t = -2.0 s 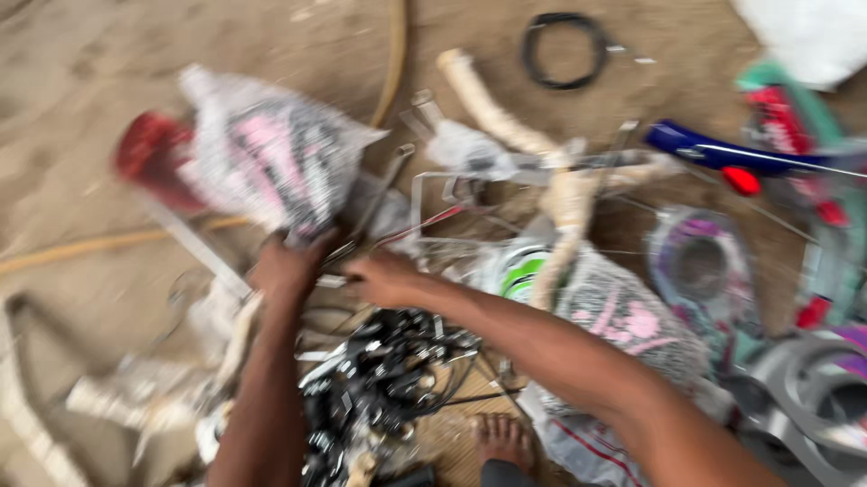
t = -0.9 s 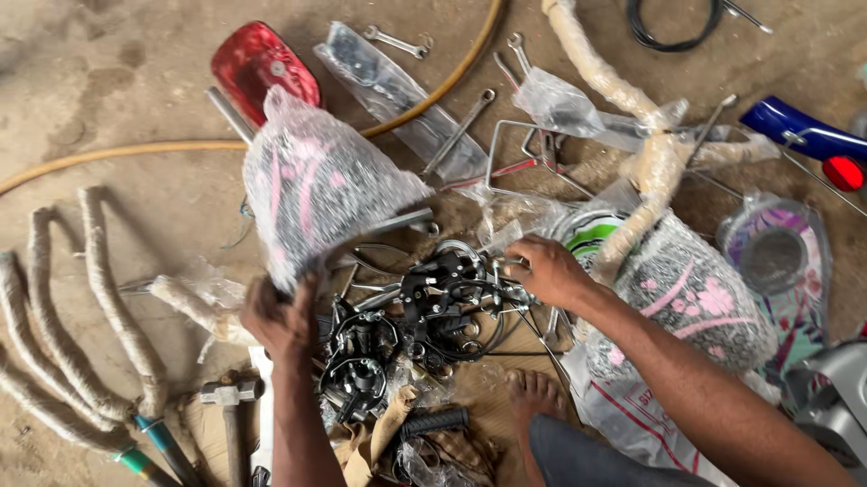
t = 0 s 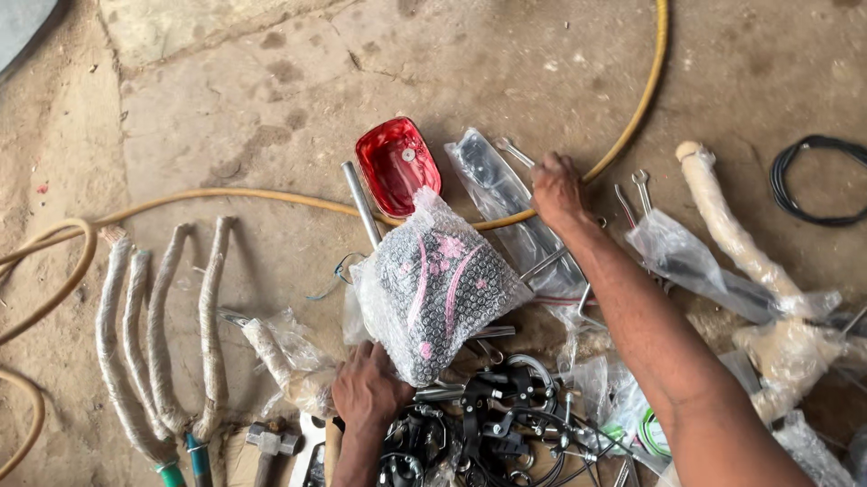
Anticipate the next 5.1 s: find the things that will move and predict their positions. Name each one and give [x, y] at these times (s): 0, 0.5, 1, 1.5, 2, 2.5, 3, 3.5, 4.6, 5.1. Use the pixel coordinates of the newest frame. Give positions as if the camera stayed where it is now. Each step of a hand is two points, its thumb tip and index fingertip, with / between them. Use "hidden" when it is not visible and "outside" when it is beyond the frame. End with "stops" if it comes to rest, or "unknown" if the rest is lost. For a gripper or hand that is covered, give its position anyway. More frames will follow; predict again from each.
bubble-wrapped black and pink bicycle saddle: [433, 287] [423, 265] [418, 332] stops
small silver combination wrench: [523, 157] [585, 171] outside outside outside outside outside outside outside outside
black bicycle brake caliper: hidden hidden hidden hidden hidden [406, 483] outside outside outside outside
left hand: [400, 376]/[385, 356] [403, 334]/[377, 311] [406, 429]/[376, 394] outside outside/[370, 474] outside outside outside outside outside
right hand: [540, 177]/[533, 169] [560, 192]/[563, 188] outside/[601, 486] outside outside [512, 453]/[507, 443] outside outside outside outside

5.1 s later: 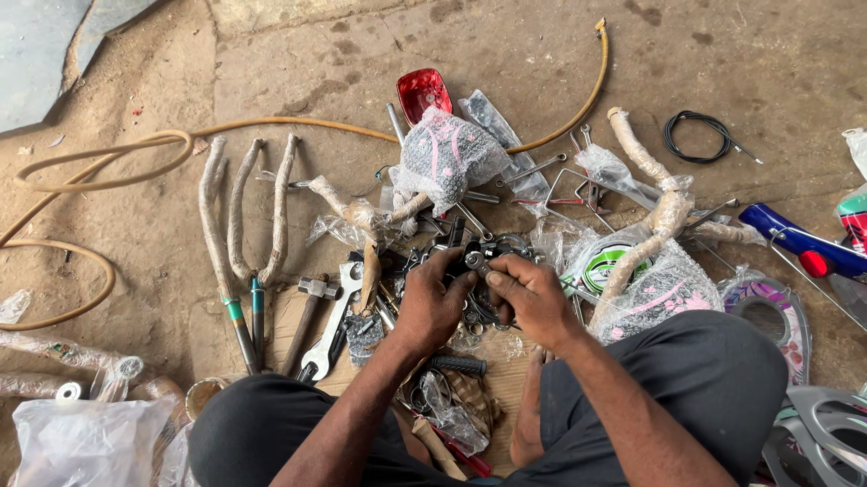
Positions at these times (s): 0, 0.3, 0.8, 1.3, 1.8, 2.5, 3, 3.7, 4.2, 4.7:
small silver combination wrench: [488, 272] [490, 290] [509, 253] [481, 272] [478, 290] [471, 297] [520, 254] [495, 261] [499, 259] [486, 258]
black bicycle brake caliper: [461, 268] [458, 276] [426, 258] [413, 242] [417, 242] [439, 264] [470, 277] [468, 279] [465, 277] [459, 282]
left hand: [470, 278]/[463, 254] [472, 303]/[469, 276] [453, 286]/[452, 270] [452, 270]/[439, 241] [465, 281]/[445, 235] [456, 298]/[446, 256] [473, 293]/[466, 290] [467, 290]/[468, 274] [442, 264]/[445, 240] [432, 251]/[448, 264]
right hand: [493, 277]/[481, 278] [485, 299]/[495, 311] [510, 259]/[516, 240] [471, 269]/[475, 255] [469, 272]/[472, 258] [467, 279]/[472, 270] [497, 272]/[480, 251] [480, 288]/[470, 254] [472, 286]/[471, 252] [476, 275]/[463, 264]

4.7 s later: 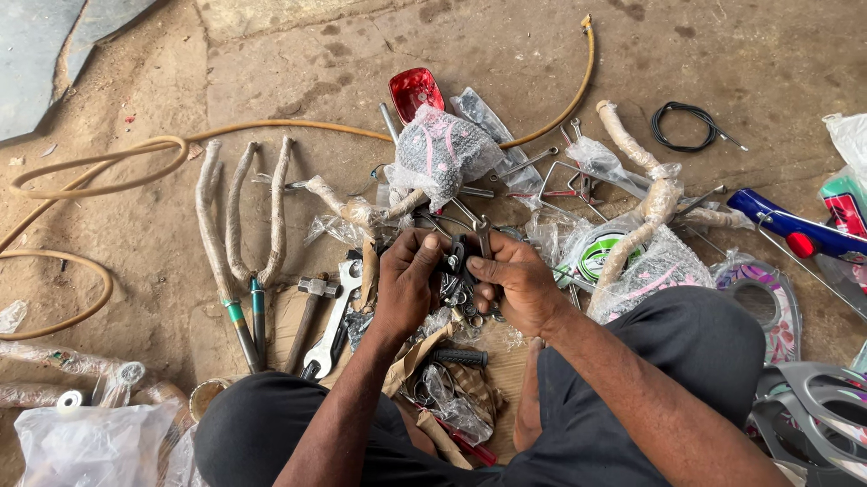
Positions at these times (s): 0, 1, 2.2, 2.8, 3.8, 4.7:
small silver combination wrench: [484, 242] [480, 231] [507, 220] [473, 226] [488, 244] [490, 218]
black bicycle brake caliper: [458, 266] [449, 265] [444, 236] [442, 230] [454, 230] [444, 226]
left hand: [432, 236]/[447, 250] [419, 228]/[466, 252] [419, 215]/[459, 226] [431, 212]/[455, 233] [440, 211]/[466, 235] [432, 206]/[454, 242]
right hand: [475, 259]/[461, 249] [483, 240]/[471, 236] [517, 229]/[504, 214] [479, 223]/[483, 214] [490, 255]/[498, 247] [518, 215]/[515, 198]

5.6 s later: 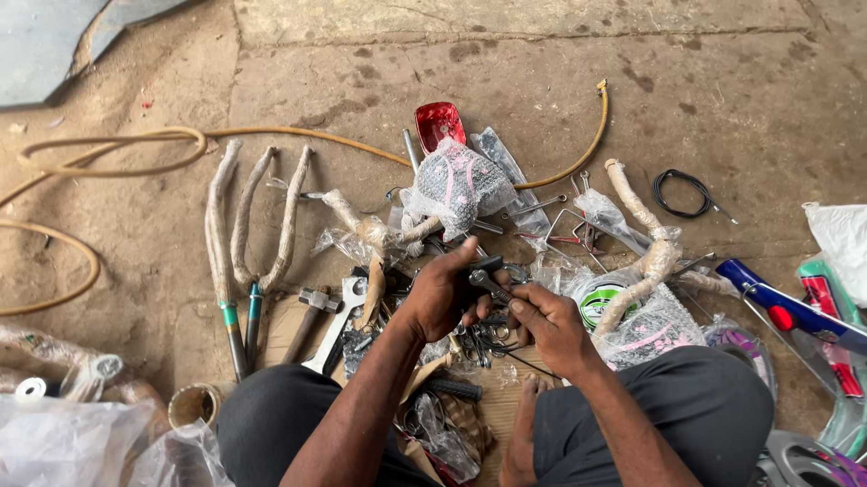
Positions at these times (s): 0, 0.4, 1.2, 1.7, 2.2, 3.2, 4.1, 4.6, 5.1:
black bicycle brake caliper: [470, 276] [470, 284] [456, 272] [466, 273] [467, 266] [442, 245] [489, 287] [487, 289] [480, 285]
left hand: [462, 240]/[492, 273] [476, 246]/[492, 283] [461, 247]/[471, 291] [467, 249]/[470, 289] [470, 242]/[474, 286] [467, 261]/[455, 280] [474, 302]/[460, 307] [468, 298]/[482, 289] [485, 302]/[473, 279]
right hand: [517, 306]/[508, 303] [528, 301]/[524, 292] [489, 282]/[498, 283] [483, 294]/[485, 302] [508, 284]/[514, 276] [496, 320]/[500, 317] [526, 295]/[508, 262] [519, 295]/[503, 271] [501, 287]/[495, 259]

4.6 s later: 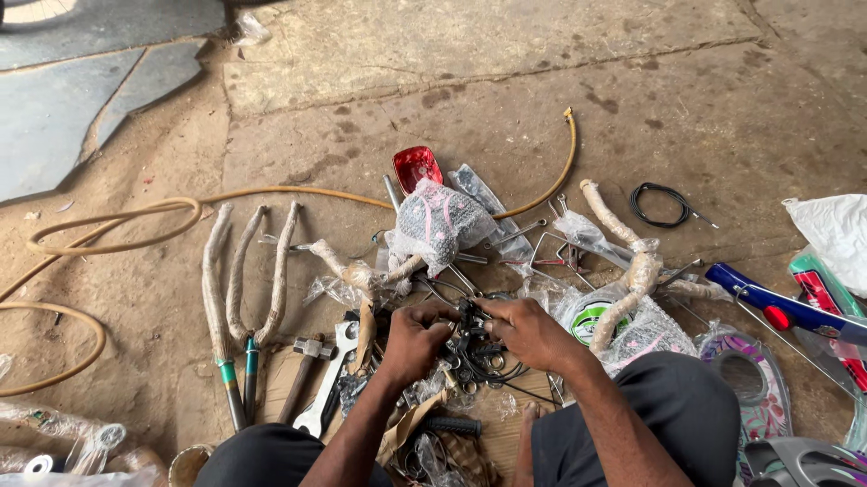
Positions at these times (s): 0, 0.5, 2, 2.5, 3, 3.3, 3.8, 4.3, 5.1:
small silver combination wrench: hidden hidden hidden [515, 307] [504, 304] [473, 320] [465, 330] [482, 313] [496, 379]
black bicycle brake caliper: [463, 322] [452, 319] [495, 449] [462, 326] [441, 302] [427, 312] [430, 299] [423, 291] [479, 365]
left hand: [445, 332]/[459, 322] [456, 335]/[444, 314] [447, 299]/[444, 310] [407, 286]/[428, 281] [437, 302]/[441, 284] [418, 278]/[428, 285] [444, 298]/[454, 300] [452, 308]/[442, 304] [488, 394]/[493, 363]
right hand: [494, 325]/[478, 302] [473, 319]/[466, 292] [485, 440]/[486, 416] [492, 306]/[495, 308] [499, 316]/[498, 301] [468, 327]/[464, 321] [442, 342]/[443, 340] [476, 320]/[471, 307] [502, 378]/[505, 410]

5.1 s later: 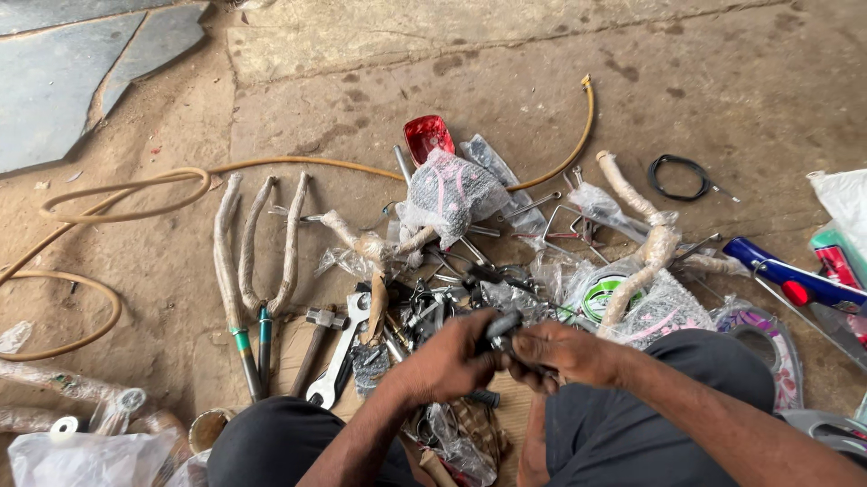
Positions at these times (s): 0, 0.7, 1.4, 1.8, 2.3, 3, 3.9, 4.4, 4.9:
small silver combination wrench: [512, 348] [524, 270] [482, 282] [509, 269] [512, 264] [490, 270] [493, 270] [508, 268] [472, 282]
black bicycle brake caliper: [496, 333] [477, 294] [444, 267] [462, 277] [469, 283] [455, 277] [460, 271] [462, 270] [454, 302]
left hand: [505, 361]/[510, 331] [498, 311]/[481, 299] [474, 288]/[458, 273] [479, 306]/[453, 256] [462, 282]/[452, 266] [440, 269]/[433, 265] [443, 264]/[446, 259] [444, 268]/[442, 268] [437, 270]/[472, 298]
right hand: [518, 346]/[520, 377] [516, 285]/[519, 277] [470, 286]/[483, 285] [496, 255]/[501, 252] [489, 264]/[466, 261] [465, 273]/[450, 256] [460, 272]/[457, 257] [474, 267]/[475, 248] [459, 284]/[452, 267]

